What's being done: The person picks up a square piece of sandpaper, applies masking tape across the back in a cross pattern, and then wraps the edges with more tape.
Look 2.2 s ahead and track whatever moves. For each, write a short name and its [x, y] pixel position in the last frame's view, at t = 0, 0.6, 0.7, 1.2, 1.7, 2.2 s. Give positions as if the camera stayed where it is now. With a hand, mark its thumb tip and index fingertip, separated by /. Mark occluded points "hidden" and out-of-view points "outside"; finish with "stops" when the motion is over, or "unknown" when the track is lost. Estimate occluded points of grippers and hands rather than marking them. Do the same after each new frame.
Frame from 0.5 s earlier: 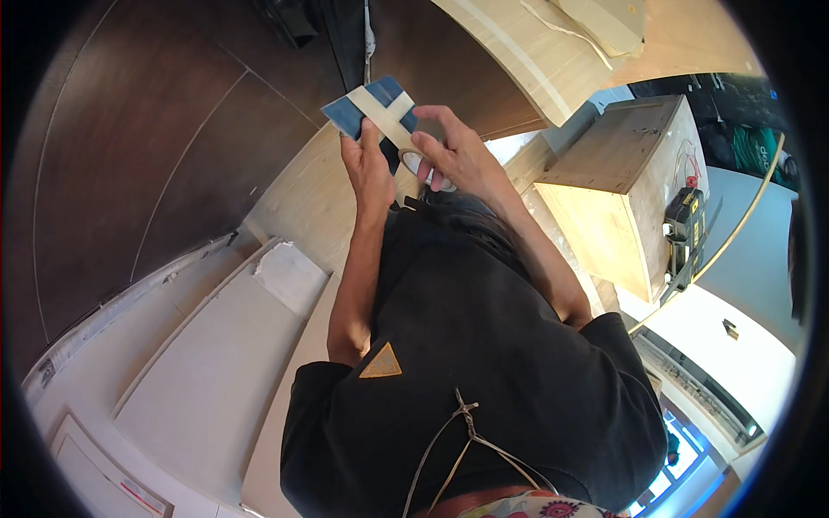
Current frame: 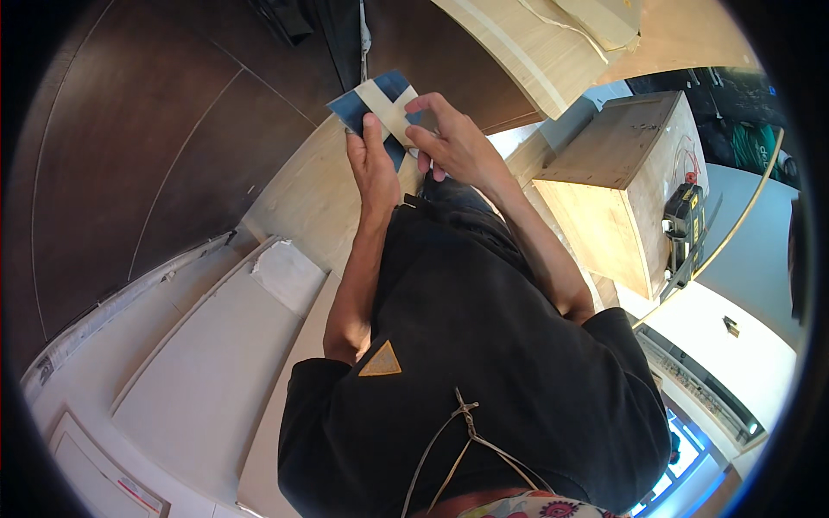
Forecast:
blue square sheet with tape cross: [377, 114] [395, 104] [397, 104] [372, 98] [346, 78] [325, 88]
roll of masking tape: [429, 155] [444, 157] [443, 162] [424, 151] [420, 128] [404, 122]
left hand: [368, 117]/[379, 104] [398, 108]/[396, 95] [403, 108]/[400, 95] [377, 99]/[372, 85] [345, 78]/[336, 67] [319, 88]/[311, 73]
right hand: [414, 129]/[415, 116] [431, 114]/[445, 81] [419, 94]/[426, 58] [445, 72]/[443, 74] [399, 114]/[401, 101] [382, 106]/[372, 116]

